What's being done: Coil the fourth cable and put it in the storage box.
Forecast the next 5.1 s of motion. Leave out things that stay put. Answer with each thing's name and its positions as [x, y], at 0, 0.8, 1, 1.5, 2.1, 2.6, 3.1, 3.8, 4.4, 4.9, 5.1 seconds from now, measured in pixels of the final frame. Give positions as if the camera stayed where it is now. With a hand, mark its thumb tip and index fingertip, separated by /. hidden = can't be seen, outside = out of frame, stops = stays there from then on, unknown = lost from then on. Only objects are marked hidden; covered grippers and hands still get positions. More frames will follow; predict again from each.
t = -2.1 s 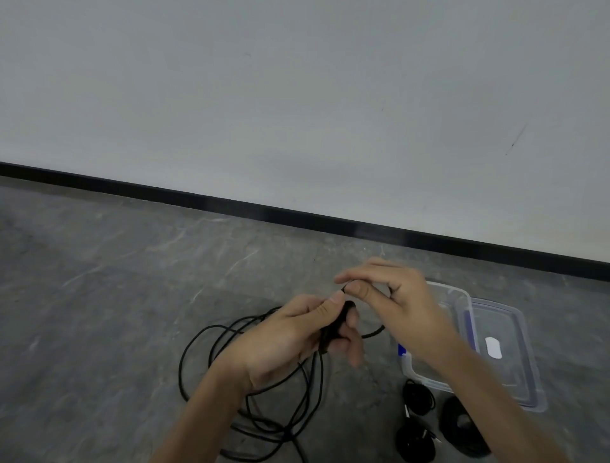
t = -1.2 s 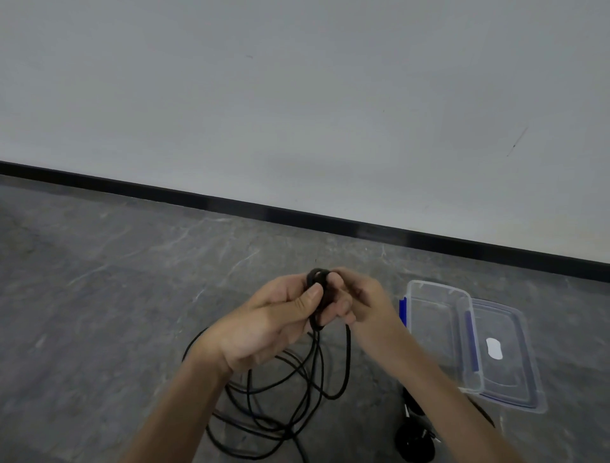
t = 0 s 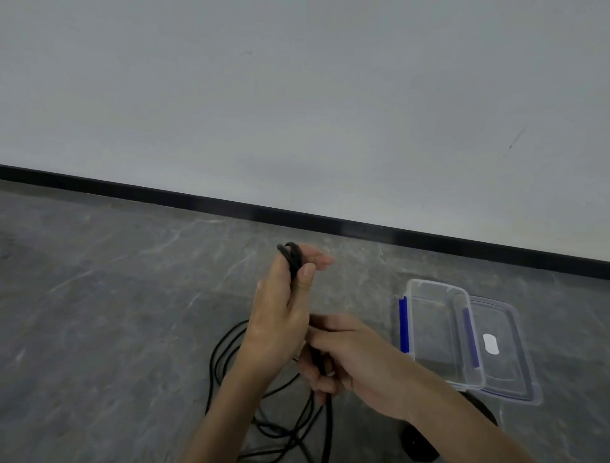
long black cable: [295, 263] [322, 350] [332, 353] [342, 324] [357, 345] [355, 317] [341, 265] [310, 256] [300, 253] [338, 318] [343, 312]
left hand: [310, 262]/[323, 256] [336, 299]/[324, 346] [345, 311]/[341, 356] [365, 320]/[362, 355] [384, 317]/[392, 336] [370, 280]/[385, 292] [361, 267]/[390, 271] [331, 255]/[345, 256] [319, 258]/[323, 263] [344, 276]/[360, 327] [346, 263]/[377, 318]
right hand: [292, 329]/[280, 347] [319, 347]/[326, 362] [327, 350]/[327, 361] [362, 309]/[361, 317] [373, 285]/[360, 264] [365, 271]/[343, 248] [348, 287]/[330, 281] [312, 305]/[297, 280] [323, 310]/[311, 329] [349, 294]/[344, 295] [360, 286]/[348, 284]

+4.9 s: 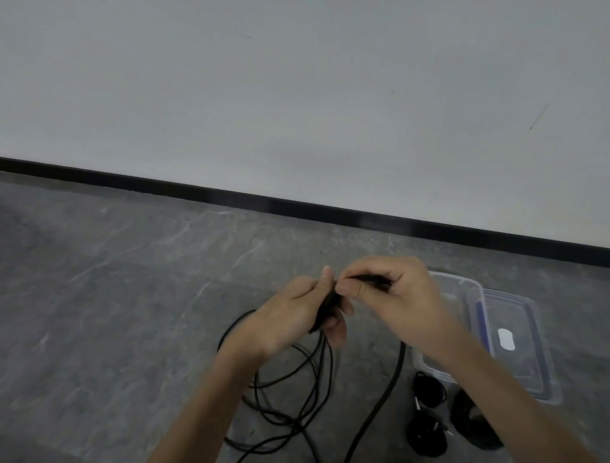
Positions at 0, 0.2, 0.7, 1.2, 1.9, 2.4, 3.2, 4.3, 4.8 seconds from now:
long black cable: [326, 308] [330, 302] [330, 311] [329, 308] [336, 300] [312, 260] [291, 239] [329, 324] [338, 320]
left hand: [334, 265]/[350, 318] [332, 252]/[365, 308] [352, 279]/[361, 320] [350, 280]/[350, 319] [342, 269]/[363, 294] [310, 241]/[331, 246] [310, 242]/[320, 246] [352, 276]/[364, 325] [357, 279]/[374, 327]
right hand: [336, 284]/[332, 285] [348, 276]/[336, 273] [351, 274]/[336, 275] [359, 279]/[347, 267] [350, 263]/[330, 265] [310, 284]/[308, 312] [307, 324]/[291, 323] [342, 293]/[341, 284] [351, 280]/[341, 278]

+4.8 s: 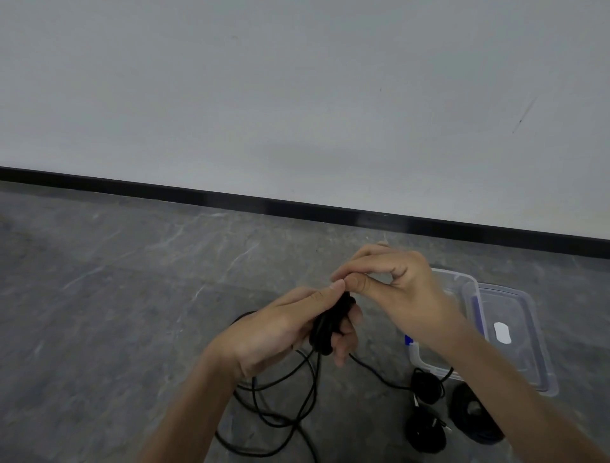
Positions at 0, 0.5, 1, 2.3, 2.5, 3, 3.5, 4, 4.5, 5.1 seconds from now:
long black cable: [327, 323] [325, 315] [306, 280] [270, 256] [273, 259] [275, 247] [314, 322] [324, 314] [308, 283] [275, 257]
left hand: [344, 280]/[363, 328] [342, 284]/[353, 334] [306, 245]/[335, 276] [267, 230]/[286, 237] [269, 234]/[289, 239] [292, 255]/[298, 258] [320, 267]/[332, 340] [346, 280]/[342, 334] [315, 245]/[325, 296] [263, 216]/[292, 264]
right hand: [339, 281]/[329, 279] [340, 271]/[329, 284] [328, 276]/[318, 294] [301, 317]/[279, 320] [309, 311]/[291, 322] [313, 297]/[298, 314] [330, 285]/[327, 284] [333, 271]/[320, 276] [326, 268]/[304, 262] [306, 286]/[284, 280]

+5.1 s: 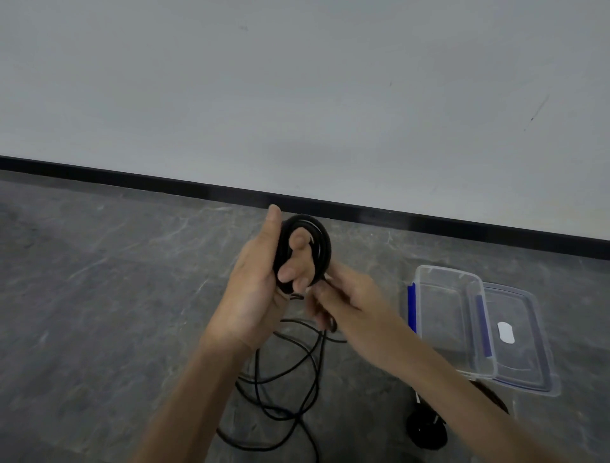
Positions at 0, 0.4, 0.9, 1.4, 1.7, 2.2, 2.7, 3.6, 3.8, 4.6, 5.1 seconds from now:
long black cable: [286, 250] [299, 258] [256, 225] [247, 223] [248, 231] [282, 269] [327, 307] [312, 274] [300, 260] [290, 251] [253, 230]
left hand: [275, 208]/[304, 257] [302, 212]/[324, 251] [275, 205]/[299, 233] [270, 208]/[286, 239] [273, 219]/[280, 242] [306, 252]/[297, 301] [350, 264]/[353, 325] [321, 237]/[337, 286] [297, 217]/[325, 268] [287, 213]/[307, 240] [290, 223]/[280, 218]
right hand: [315, 280]/[293, 274] [296, 304]/[288, 268] [293, 315]/[275, 301] [278, 337]/[261, 313] [305, 313]/[287, 325] [310, 300]/[323, 334] [342, 262]/[328, 267] [343, 253]/[328, 256] [331, 268]/[309, 267] [301, 314]/[279, 290] [299, 310]/[277, 303]

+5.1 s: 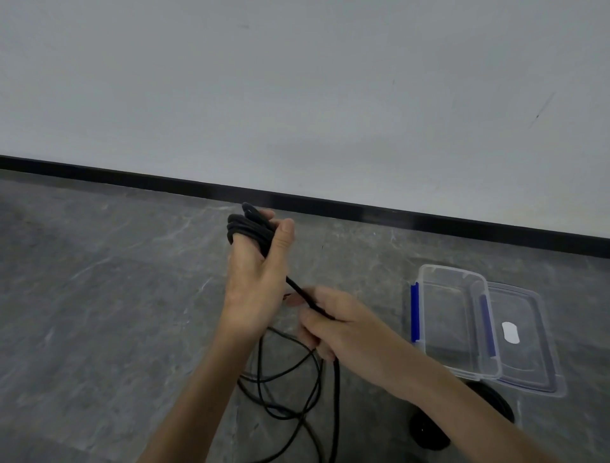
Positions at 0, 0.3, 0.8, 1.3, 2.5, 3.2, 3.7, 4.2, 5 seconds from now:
long black cable: [254, 229] [265, 228] [306, 270] [327, 317] [305, 263] [294, 253] [289, 250] [262, 230] [331, 315]
left hand: [291, 221]/[281, 217] [305, 230]/[292, 227] [334, 255]/[320, 312] [340, 255]/[344, 332] [298, 219]/[325, 283] [288, 210]/[309, 243] [275, 207]/[311, 241] [285, 220]/[294, 252] [337, 258]/[344, 329]
right hand: [300, 309]/[279, 302] [293, 323]/[266, 301] [317, 301]/[304, 312] [330, 297]/[357, 294] [332, 273]/[320, 293] [301, 309]/[282, 266] [305, 312]/[283, 275] [295, 338]/[279, 332] [333, 285]/[332, 287]

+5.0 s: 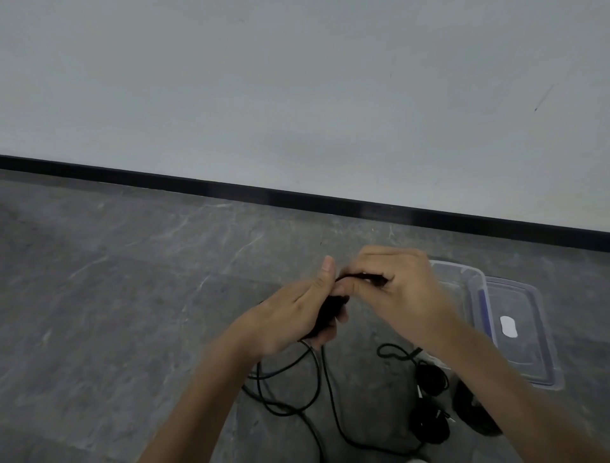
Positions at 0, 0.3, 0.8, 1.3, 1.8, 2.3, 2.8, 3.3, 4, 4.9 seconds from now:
long black cable: [329, 311] [330, 318] [324, 297] [299, 266] [288, 251] [285, 246] [240, 224] [268, 241] [327, 331] [303, 276]
left hand: [334, 254]/[342, 325] [355, 266]/[352, 328] [342, 252]/[343, 319] [299, 217]/[320, 284] [277, 206]/[315, 250] [259, 201]/[307, 236] [261, 197]/[290, 228] [293, 224]/[301, 268] [350, 265]/[357, 344] [312, 231]/[321, 297]
right hand: [330, 281]/[330, 283] [339, 272]/[324, 270] [358, 272]/[326, 254] [333, 275]/[305, 266] [325, 270]/[307, 254] [296, 297]/[284, 255] [283, 312]/[269, 308] [292, 304]/[296, 329] [329, 300]/[336, 283] [339, 257]/[323, 283]

